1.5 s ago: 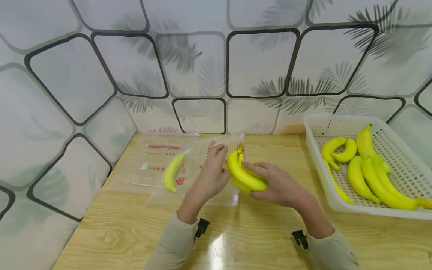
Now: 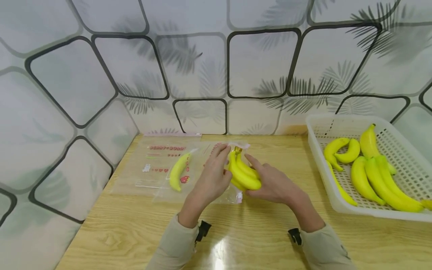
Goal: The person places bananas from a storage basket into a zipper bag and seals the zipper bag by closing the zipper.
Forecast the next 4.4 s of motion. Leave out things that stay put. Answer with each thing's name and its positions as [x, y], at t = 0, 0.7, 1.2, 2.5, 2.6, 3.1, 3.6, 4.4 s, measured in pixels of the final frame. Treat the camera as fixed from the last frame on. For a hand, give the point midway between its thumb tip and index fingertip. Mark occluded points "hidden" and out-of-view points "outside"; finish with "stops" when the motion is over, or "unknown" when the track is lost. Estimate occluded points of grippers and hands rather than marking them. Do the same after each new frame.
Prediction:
clear zipper bag with red print: [197, 173] [197, 172] [197, 172] [201, 169] [201, 170] [204, 169] [206, 169] [208, 168]
yellow banana: [176, 172] [176, 172] [177, 168] [180, 164] [180, 164] [182, 163] [184, 164] [186, 164]
left hand: [229, 157] [228, 157] [228, 156] [220, 151] stops

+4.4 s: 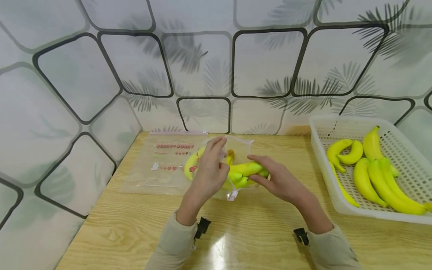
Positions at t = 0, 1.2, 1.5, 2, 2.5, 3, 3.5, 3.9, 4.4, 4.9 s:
clear zipper bag with red print: [212, 167] [212, 166] [214, 162] [212, 156] [204, 150] [201, 141] [209, 152] [206, 160] [207, 164] [209, 164]
bunch of yellow bananas: [240, 173] [231, 176] [228, 172] [213, 165] [200, 160] [200, 148] [201, 171] [198, 167] stops
yellow banana: [191, 162] [190, 162] [190, 162] hidden hidden hidden hidden [180, 161] stops
left hand: [224, 151] [225, 149] [222, 144] [210, 134] [199, 125] [193, 111] [214, 134] [222, 142] [233, 149] [231, 147]
right hand: [249, 168] [253, 168] [250, 159] [247, 139] [234, 142] [228, 130] [237, 147] [244, 159] [273, 162] [337, 147]

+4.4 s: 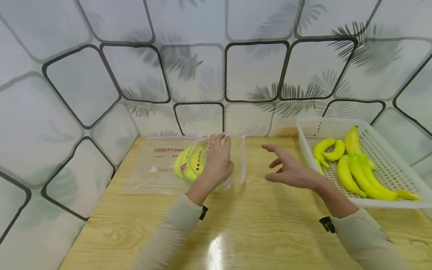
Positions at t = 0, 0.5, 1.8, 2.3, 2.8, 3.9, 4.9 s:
yellow banana: [319, 149] [319, 149] [319, 149] [315, 147] [315, 147] [315, 120] [249, 153]
right hand: [264, 158] [320, 144] [325, 130] [314, 144] [311, 148] [312, 114] [249, 162]

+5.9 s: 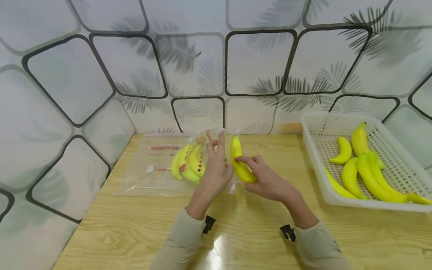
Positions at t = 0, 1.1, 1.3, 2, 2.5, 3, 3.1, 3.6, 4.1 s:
right hand: [241, 172] [239, 166] [241, 166] [243, 168] [242, 166] [242, 163] stops

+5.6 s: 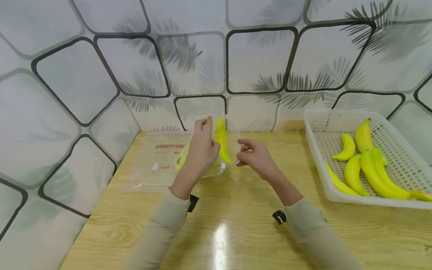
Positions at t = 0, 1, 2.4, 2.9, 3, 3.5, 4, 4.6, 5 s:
clear zipper bag with red print: [209, 151] [215, 135] [223, 155] [224, 162] stops
bunch of yellow bananas: [197, 160] [211, 153] [212, 174] [209, 169] stops
yellow banana: [181, 159] hidden hidden [192, 166] stops
yellow banana: [221, 140] [223, 125] hidden hidden hidden hidden hidden hidden hidden
left hand: [212, 128] [199, 94] [230, 131] [247, 140] [246, 140] [246, 141] stops
right hand: [237, 147] [239, 97] [254, 146] [269, 153] [277, 145] [334, 137] [336, 172] [332, 181] [329, 181]

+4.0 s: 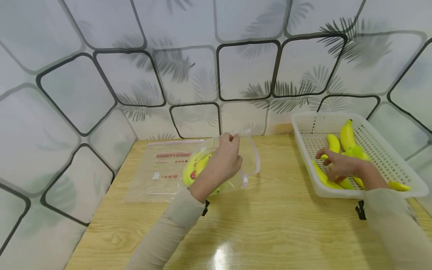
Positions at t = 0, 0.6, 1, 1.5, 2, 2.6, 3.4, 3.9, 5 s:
yellow banana: [324, 178] [324, 178] [324, 178] [332, 173] [327, 156] [303, 140] [259, 159] [256, 159] [255, 169]
right hand: [322, 169] [319, 178] [316, 178] [326, 171] [320, 154] [297, 132] [256, 159] [255, 158] [253, 164]

